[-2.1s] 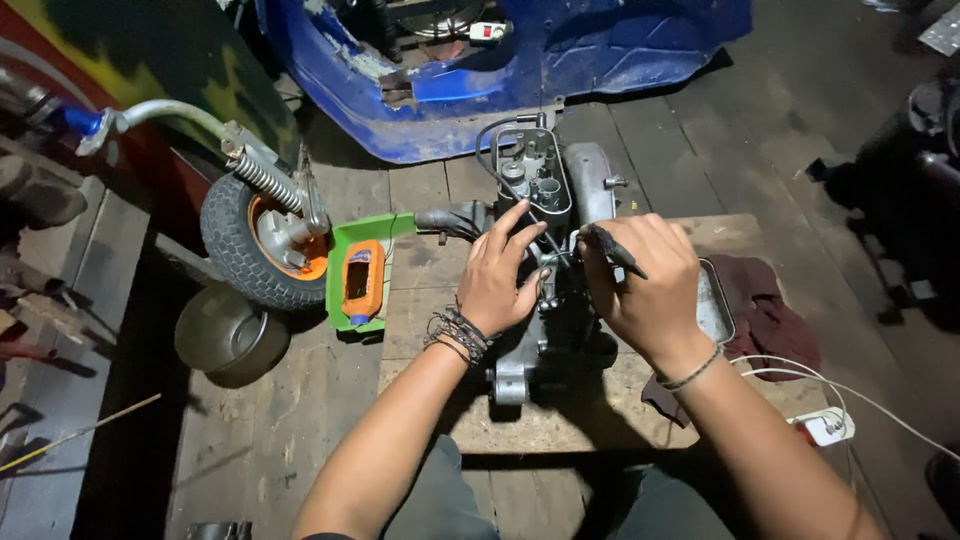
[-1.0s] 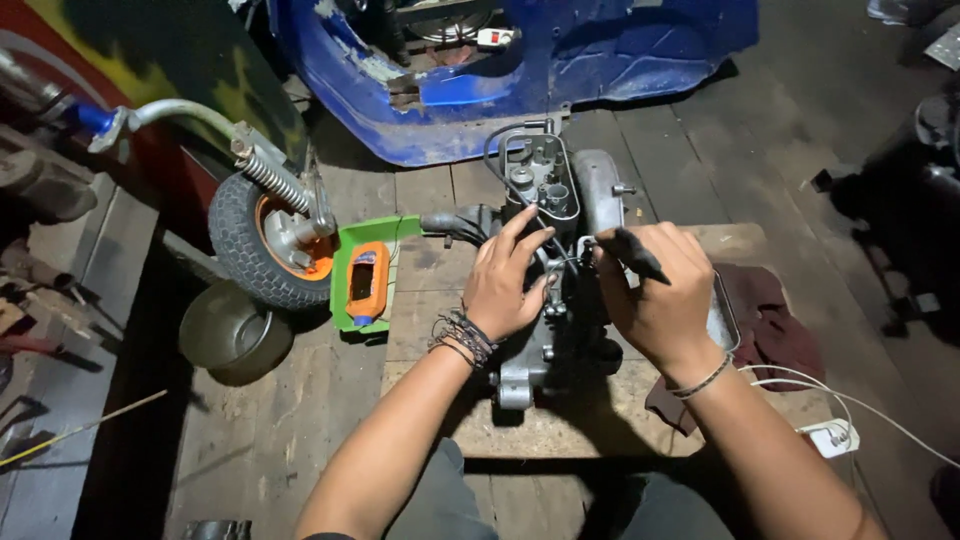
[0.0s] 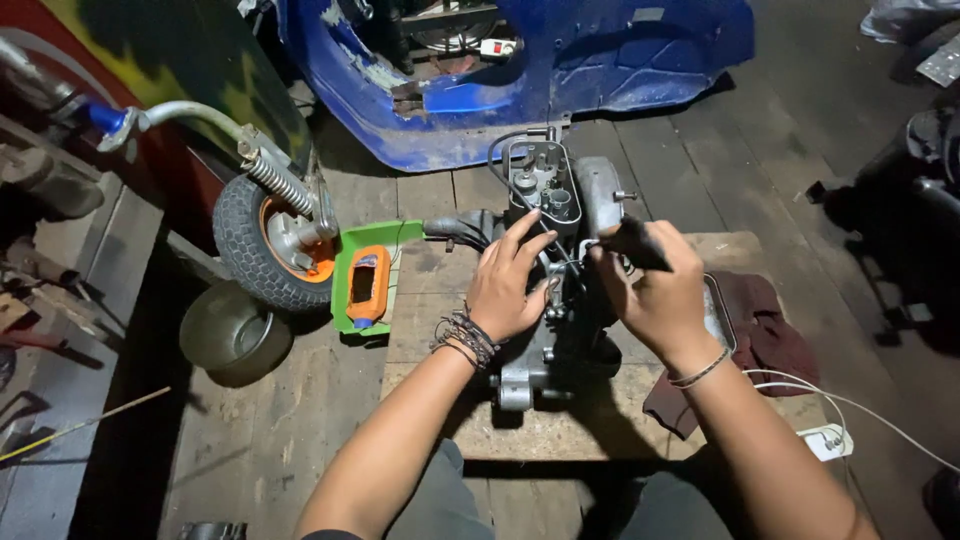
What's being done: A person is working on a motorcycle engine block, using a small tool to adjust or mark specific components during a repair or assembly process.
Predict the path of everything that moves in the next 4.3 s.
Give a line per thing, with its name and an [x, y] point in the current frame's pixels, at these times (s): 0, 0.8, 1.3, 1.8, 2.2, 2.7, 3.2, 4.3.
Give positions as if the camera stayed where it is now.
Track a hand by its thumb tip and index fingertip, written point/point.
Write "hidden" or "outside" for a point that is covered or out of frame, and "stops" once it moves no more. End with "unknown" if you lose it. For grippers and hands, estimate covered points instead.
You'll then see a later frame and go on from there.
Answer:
black slim hand tool: [638, 246] [641, 244] [638, 230] [631, 226] [645, 231] [648, 240] [629, 237] [644, 234]

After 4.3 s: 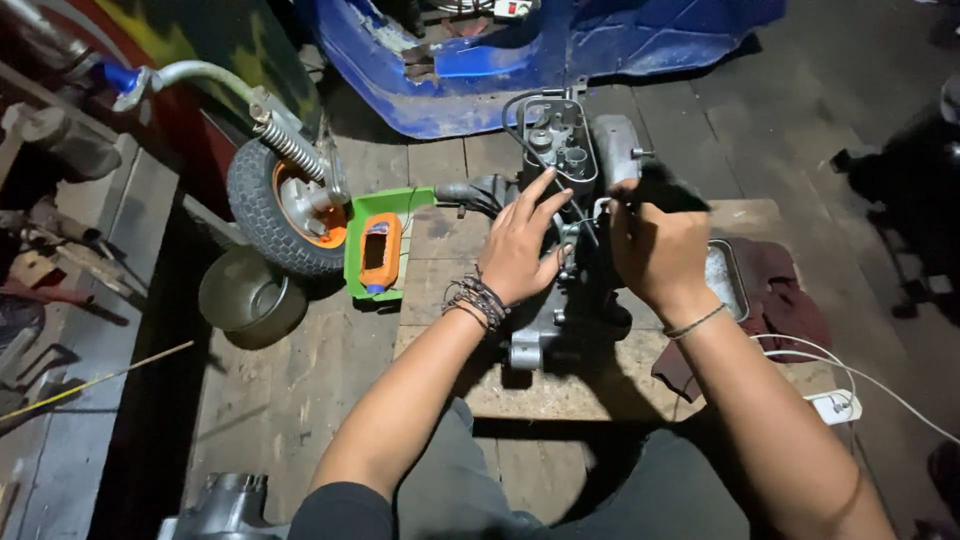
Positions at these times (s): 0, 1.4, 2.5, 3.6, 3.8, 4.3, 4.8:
black slim hand tool: [660, 192] [652, 206] [642, 209] [646, 205] [650, 207] [658, 194] [638, 225]
right hand: [619, 205]/[611, 204] [618, 208]/[611, 206] [613, 210]/[607, 206] [610, 209]/[607, 204] [613, 208]/[608, 205] [615, 206]/[608, 203] [625, 229]/[600, 203]

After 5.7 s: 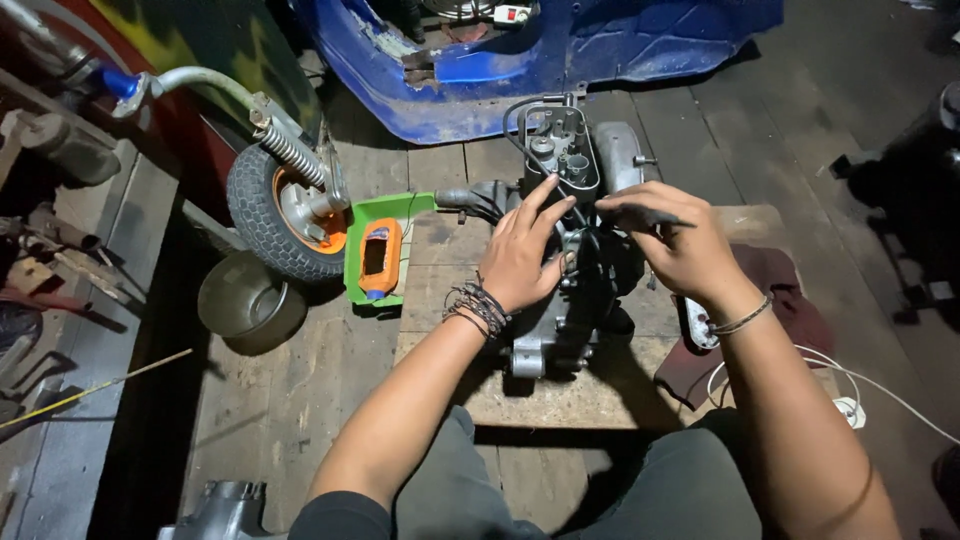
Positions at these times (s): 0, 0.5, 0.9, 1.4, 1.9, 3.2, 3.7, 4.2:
black slim hand tool: [648, 218] [659, 205] [648, 204] [633, 211] [656, 191] [645, 220] [636, 202] [667, 198]
right hand: [618, 217]/[599, 207] [618, 217]/[610, 203] [614, 206]/[613, 209] [613, 218]/[611, 211] [618, 203]/[629, 208] [605, 211]/[605, 194] [609, 210]/[604, 200] [613, 204]/[625, 202]

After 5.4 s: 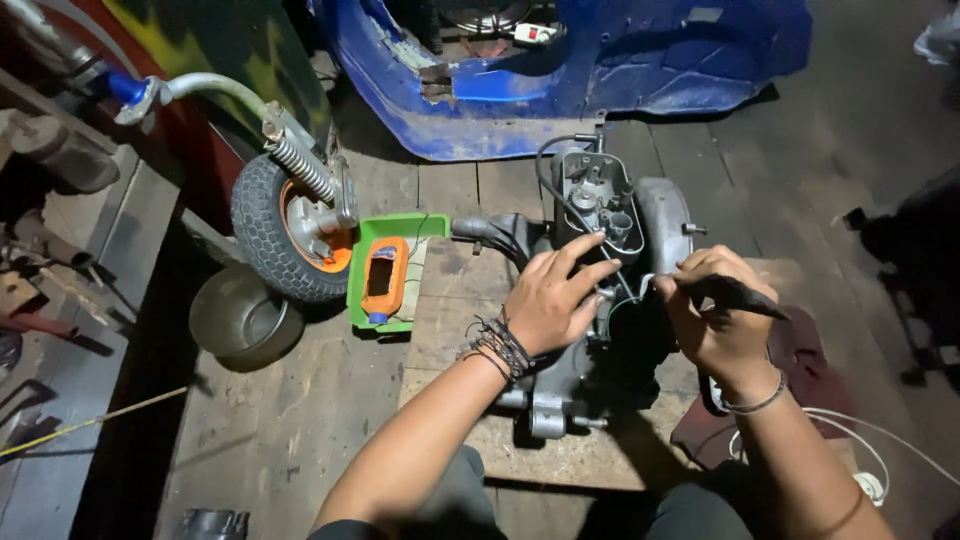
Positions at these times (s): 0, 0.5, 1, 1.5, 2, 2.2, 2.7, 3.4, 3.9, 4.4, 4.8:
black slim hand tool: [734, 294] [721, 273] [753, 250] [722, 280] [860, 272] [769, 267] [705, 277] [730, 245] [672, 267] [698, 264] [702, 259]
left hand: [598, 294]/[613, 262] [599, 298]/[613, 260] [594, 316]/[615, 265] [594, 307]/[614, 264] [597, 329]/[622, 299] [601, 328]/[626, 283] [594, 311]/[617, 262] [595, 308]/[615, 263] [602, 310]/[620, 263] [602, 317]/[622, 264] [603, 321]/[621, 266]
right hand: [658, 279]/[681, 289] [650, 281]/[667, 268] [669, 275]/[673, 252] [658, 274]/[668, 307] [825, 289]/[808, 287] [751, 286]/[743, 279] [730, 308]/[719, 284] [758, 285]/[753, 259] [706, 302]/[699, 279] [725, 301]/[719, 273] [731, 294]/[724, 269]

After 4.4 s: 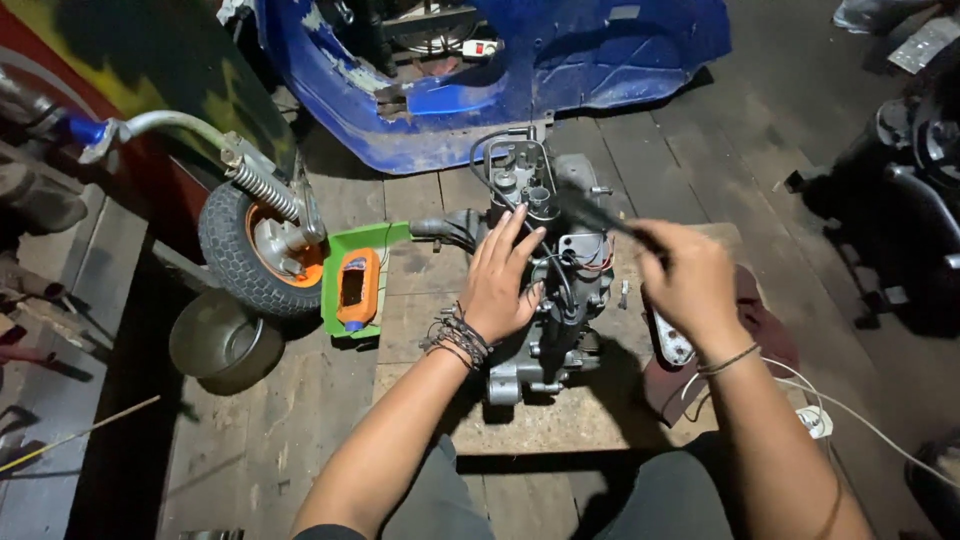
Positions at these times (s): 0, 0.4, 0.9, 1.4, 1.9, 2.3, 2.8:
black slim hand tool: [612, 222] [615, 217] [637, 203] [613, 226] [603, 225] [621, 211] [610, 222]
right hand: [640, 252]/[630, 227] [644, 244]/[635, 223] [666, 235]/[656, 213] [637, 249]/[625, 229] [634, 250]/[623, 234] [649, 241]/[641, 222] [631, 245]/[628, 234]

